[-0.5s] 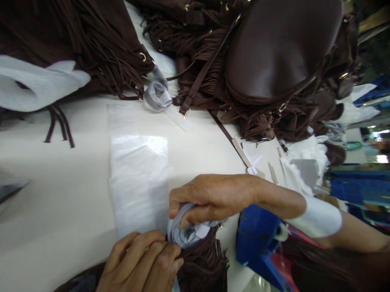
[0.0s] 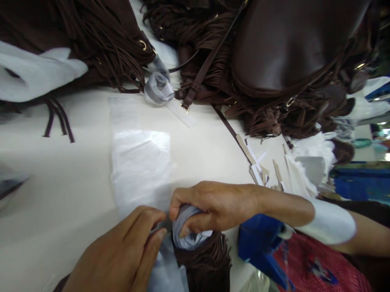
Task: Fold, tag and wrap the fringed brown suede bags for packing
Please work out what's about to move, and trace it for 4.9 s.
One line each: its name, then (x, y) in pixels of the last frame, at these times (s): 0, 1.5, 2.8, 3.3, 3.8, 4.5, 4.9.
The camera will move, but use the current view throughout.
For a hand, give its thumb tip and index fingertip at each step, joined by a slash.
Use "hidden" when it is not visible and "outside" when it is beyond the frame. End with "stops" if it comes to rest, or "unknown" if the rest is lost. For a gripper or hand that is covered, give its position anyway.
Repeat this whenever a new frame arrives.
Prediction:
fringed brown suede bag with plastic band: hidden (176, 282) hidden hidden (198, 276) (194, 274) (193, 269)
coiled strap in plastic wrap: (191, 228) (196, 243) (205, 235) (200, 235) (200, 235) (202, 244) (195, 242)
right hand: (190, 236)/(174, 222) (199, 233)/(197, 234) (216, 232)/(194, 231) (213, 233)/(193, 226) (215, 231)/(196, 229) (215, 243)/(200, 243) (203, 243)/(201, 242)

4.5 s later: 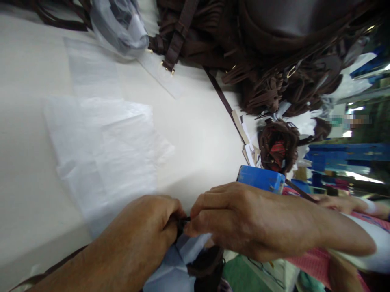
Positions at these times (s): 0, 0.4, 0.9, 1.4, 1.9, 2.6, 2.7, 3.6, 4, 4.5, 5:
fringed brown suede bag with plastic band: (186, 274) (185, 268) (185, 262) (189, 277) (191, 272) (183, 259) (179, 259) (185, 276) (193, 270) (193, 282) (205, 268)
coiled strap in plastic wrap: (195, 242) (187, 237) (184, 240) (186, 242) hidden hidden hidden hidden hidden hidden hidden
left hand: (177, 227)/(183, 233) (182, 217)/(180, 232) (179, 216)/(177, 229) (178, 216)/(184, 224) (180, 215)/(186, 226) (181, 215)/(182, 224) (180, 215)/(181, 221) (175, 217)/(171, 222) (187, 227)/(188, 220) (189, 243)/(189, 246) (193, 243)/(190, 225)
right hand: (211, 239)/(192, 240) (197, 240)/(194, 236) (191, 239)/(196, 237) (197, 249)/(194, 240) (197, 247)/(184, 246) (210, 281)/(201, 256) (205, 271)/(198, 264) (200, 265)/(171, 252) (251, 220)/(246, 204) (212, 250)/(220, 222) (223, 239)/(223, 228)

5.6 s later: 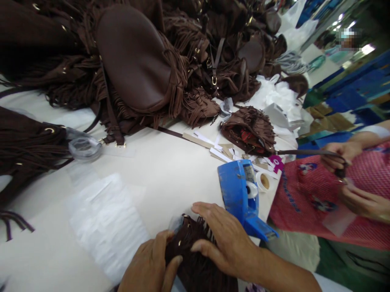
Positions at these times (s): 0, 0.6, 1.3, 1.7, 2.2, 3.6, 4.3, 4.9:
fringed brown suede bag with plastic band: (186, 272) (172, 291) outside outside outside outside outside outside
left hand: (173, 255)/(173, 238) (164, 254)/(166, 247) (162, 262)/(167, 256) (165, 264)/(169, 259) (156, 280)/(152, 259) outside outside outside
right hand: (195, 250)/(192, 213) (176, 231)/(182, 230) (178, 287)/(164, 247) (177, 282)/(180, 252) (173, 272)/(160, 239) outside outside outside

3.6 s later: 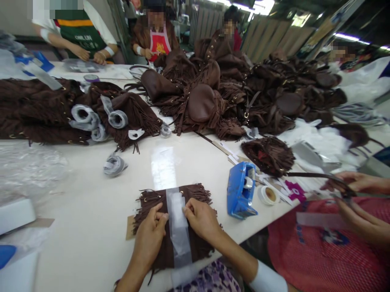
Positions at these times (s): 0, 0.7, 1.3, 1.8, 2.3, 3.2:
left hand: (167, 211)/(163, 204) (169, 215)/(165, 209) (169, 227)/(166, 208) (176, 221)/(170, 202) (160, 195)/(161, 189) (159, 206)/(157, 194)
right hand: (186, 208)/(188, 212) (184, 208)/(185, 210) (184, 207)/(187, 202) (191, 201)/(187, 188) (179, 192)/(180, 193) (184, 195)/(178, 188)

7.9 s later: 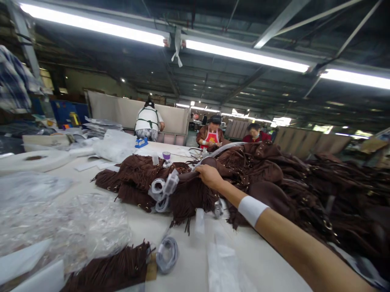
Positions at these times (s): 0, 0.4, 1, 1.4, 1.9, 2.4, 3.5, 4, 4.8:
fringed brown suede bag with wrapped straps: (192, 197) (196, 194) outside outside hidden outside outside outside outside
right hand: (200, 174)/(196, 174) (226, 158)/(212, 158) outside/(280, 285) unknown

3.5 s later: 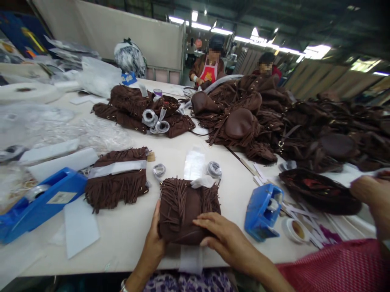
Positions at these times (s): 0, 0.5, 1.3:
left hand: (174, 225)/(158, 202) (169, 224)/(157, 200) (163, 224)/(173, 213)
right hand: (204, 239)/(196, 222) (201, 209)/(198, 205) (216, 224)/(207, 215)

